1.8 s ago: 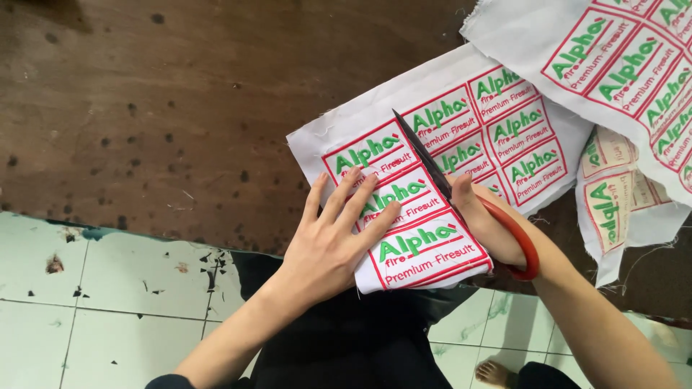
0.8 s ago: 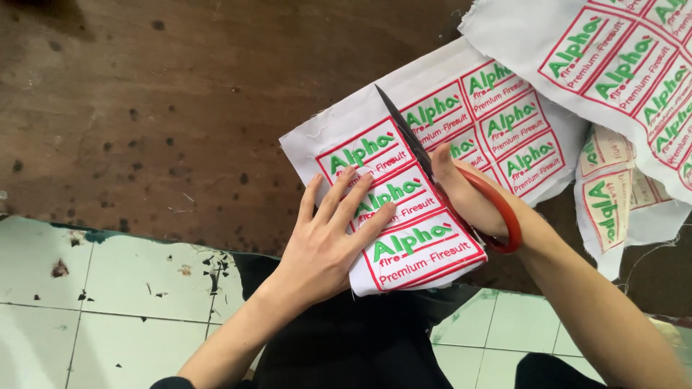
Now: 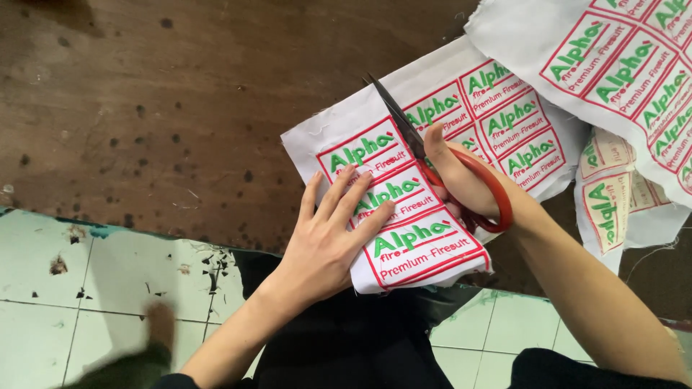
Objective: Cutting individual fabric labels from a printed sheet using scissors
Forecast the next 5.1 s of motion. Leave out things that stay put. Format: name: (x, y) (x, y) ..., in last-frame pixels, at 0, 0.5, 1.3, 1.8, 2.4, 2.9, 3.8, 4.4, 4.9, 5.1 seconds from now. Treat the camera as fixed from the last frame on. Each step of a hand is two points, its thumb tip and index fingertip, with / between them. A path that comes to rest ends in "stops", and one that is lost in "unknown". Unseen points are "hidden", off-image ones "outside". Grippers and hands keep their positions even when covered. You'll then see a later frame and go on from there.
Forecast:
red-handled scissors: (430, 168) (426, 155) (569, 268) (567, 322) (535, 328) (514, 310) (506, 303) (502, 300) (494, 298) (495, 293)
white fabric sheet of Alpha labels: (452, 146) (448, 139) (472, 142) (472, 142) (435, 143) (436, 149) (439, 149) (442, 151) stops
fabric strip of three Alpha labels: (382, 196) (378, 194) (267, 165) (245, 99) (251, 91) stops
left hand: (389, 247)/(387, 206) (384, 249)/(385, 203) (288, 261)/(309, 174) (340, 141)/(306, 145) (440, 238)/(440, 226) (451, 236)/(456, 231) (462, 241)/(459, 241) stops
right hand: (426, 125)/(407, 197) (419, 106)/(416, 186) (583, 286)/(530, 254) (574, 333)/(530, 300) (573, 330)/(497, 323) (553, 312)/(478, 306) (540, 309)/(468, 306) (543, 308)/(470, 306) (526, 302)/(465, 306) (527, 295)/(466, 301)

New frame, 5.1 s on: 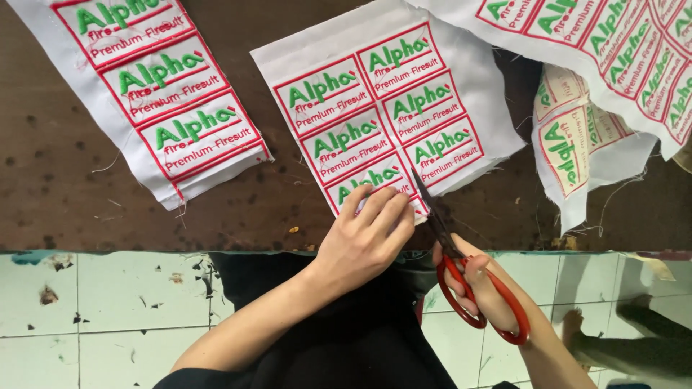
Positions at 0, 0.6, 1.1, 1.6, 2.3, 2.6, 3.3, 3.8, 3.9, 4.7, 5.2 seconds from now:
red-handled scissors: (453, 255) (460, 258) (456, 252) (455, 255) (450, 260) (452, 257) (450, 253) (449, 246) (450, 246) (451, 243) (451, 239)
white fabric sheet of Alpha labels: (384, 119) (386, 118) (387, 120) (388, 121) (391, 126) (392, 125) (390, 126) (390, 129) (393, 131) (395, 141) (395, 141)
left hand: (403, 209)/(407, 211) (404, 210)/(407, 210) (408, 213)/(409, 213) (411, 216)/(411, 216) (410, 221)/(410, 222) (409, 221)/(410, 220) (408, 222)/(410, 222) (408, 226)/(413, 222) (396, 236)/(410, 207) (393, 242)/(404, 221) (381, 242)/(402, 218)
right hand: (479, 252)/(430, 268) (489, 251)/(429, 276) (478, 250)/(427, 267) (477, 254)/(426, 266) (475, 262)/(419, 273) (481, 262)/(421, 271) (469, 252)/(429, 279) (469, 242)/(428, 271) (472, 241)/(429, 271) (466, 240)/(419, 259) (460, 233)/(420, 257)

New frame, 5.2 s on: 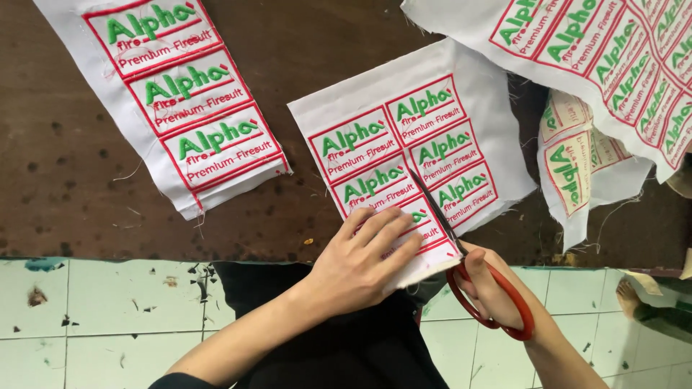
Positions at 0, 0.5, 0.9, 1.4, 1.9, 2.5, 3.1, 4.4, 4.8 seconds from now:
red-handled scissors: (462, 255) (466, 255) (464, 253) (466, 255) (494, 258) (484, 264) (474, 257) (466, 248) (462, 243)
white fabric sheet of Alpha labels: (408, 158) (414, 165) (413, 166) (413, 170) (420, 176) (422, 180) (422, 180) (431, 188) (434, 191)
left hand: (395, 257)/(417, 235) (401, 249)/(413, 219) (398, 251)/(413, 221) (405, 252)/(409, 217) (401, 254)/(409, 220) (408, 262)/(417, 231) (409, 264)/(419, 239) (407, 270)/(423, 246) (414, 282)/(424, 254)
right hand: (473, 251)/(429, 271) (475, 247)/(422, 269) (480, 248)/(424, 271) (486, 247)/(457, 291) (519, 245)/(483, 298) (503, 244)/(459, 292) (485, 247)/(424, 261) (475, 239)/(417, 257) (470, 227)/(418, 261)

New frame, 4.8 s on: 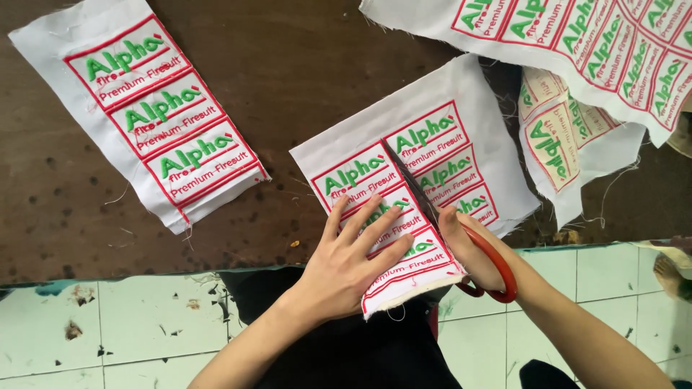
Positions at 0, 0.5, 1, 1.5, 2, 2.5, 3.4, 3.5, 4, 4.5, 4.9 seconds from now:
red-handled scissors: (442, 227) (440, 220) (439, 219) (448, 199) (438, 182) (428, 172) (419, 149) (440, 149) (518, 237) (484, 277) (488, 316)
white fabric sheet of Alpha labels: (413, 179) (412, 178) (418, 175) (431, 164) (429, 156) (429, 157) (454, 145) (454, 145) (454, 145) (405, 151) (391, 175)
fabric strip of three Alpha labels: hidden hidden (383, 218) (381, 196) (376, 190) (372, 191) (369, 182) (355, 182) (202, 109) stops
left hand: (399, 271)/(407, 241) (401, 275)/(409, 244) (366, 169)/(333, 100) (395, 147)/(381, 145) (391, 132)/(375, 137) (390, 133)/(374, 137) (378, 127)/(366, 126) (363, 119)/(352, 118) (174, 5)/outside (418, 244)/(430, 206) (432, 240)/(443, 223)
right hand: (444, 209)/(405, 251) (444, 197)/(387, 225) (450, 215)/(399, 225) (476, 198)/(427, 231) (466, 173)/(418, 215) (457, 152)/(404, 196) (455, 124)/(401, 172) (484, 124)/(414, 167) (552, 251)/(476, 237) (482, 286)/(467, 283) (517, 327)/(450, 310)

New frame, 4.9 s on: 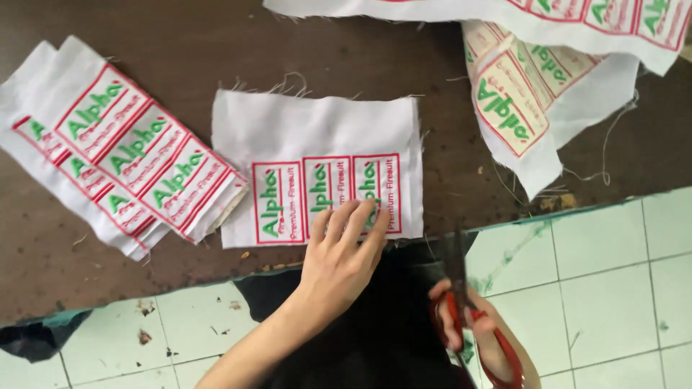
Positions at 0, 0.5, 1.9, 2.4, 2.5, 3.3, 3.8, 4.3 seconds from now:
red-handled scissors: (462, 303) (448, 304) (424, 287) (434, 297) (433, 293) (429, 290) (428, 288) (426, 284)
white fabric sheet of Alpha labels: (320, 173) (335, 182) (291, 222) (291, 234) (291, 235) (290, 235) (298, 239) (311, 240)
left hand: (382, 231)/(387, 213) (416, 261)/(418, 247) (385, 237)/(386, 272) (390, 249)/(395, 287) (391, 248)/(397, 287) (394, 248)/(393, 288) (405, 260)/(401, 287) (408, 266)/(402, 271)
right hand: (481, 315)/(430, 299) (462, 311)/(423, 312) (442, 301)/(393, 288) (446, 306)/(412, 303) (446, 308)/(414, 305) (440, 302)/(414, 302) (432, 301)/(409, 294) (419, 297)/(400, 274)

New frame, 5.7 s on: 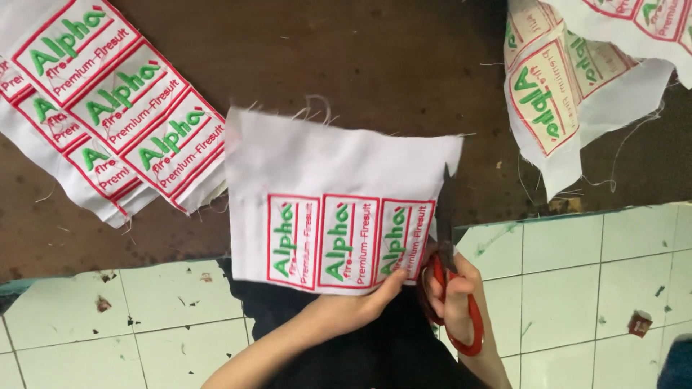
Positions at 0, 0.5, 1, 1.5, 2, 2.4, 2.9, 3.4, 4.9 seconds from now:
red-handled scissors: (446, 259) (446, 297) (438, 287) (444, 279) (447, 274) (448, 277) (447, 276) (445, 275) (437, 261)
white fabric sheet of Alpha labels: (337, 209) (346, 147) (350, 148) (340, 143) (347, 135) (346, 135) (347, 135) (348, 136) (370, 153)
left hand: (404, 279)/(409, 241) (365, 237)/(382, 230) (357, 264)/(319, 251) (383, 235)/(389, 224) (390, 228)/(396, 217) (393, 228)/(398, 219) (394, 229)/(398, 221) (394, 227)/(396, 221) (389, 247)/(402, 213)
right hand: (461, 285)/(427, 275) (480, 311)/(415, 304) (441, 300)/(407, 270) (458, 304)/(413, 287) (456, 296)/(423, 278) (467, 298)/(424, 287) (465, 296)/(428, 288) (458, 292)/(430, 290) (442, 280)/(410, 254)

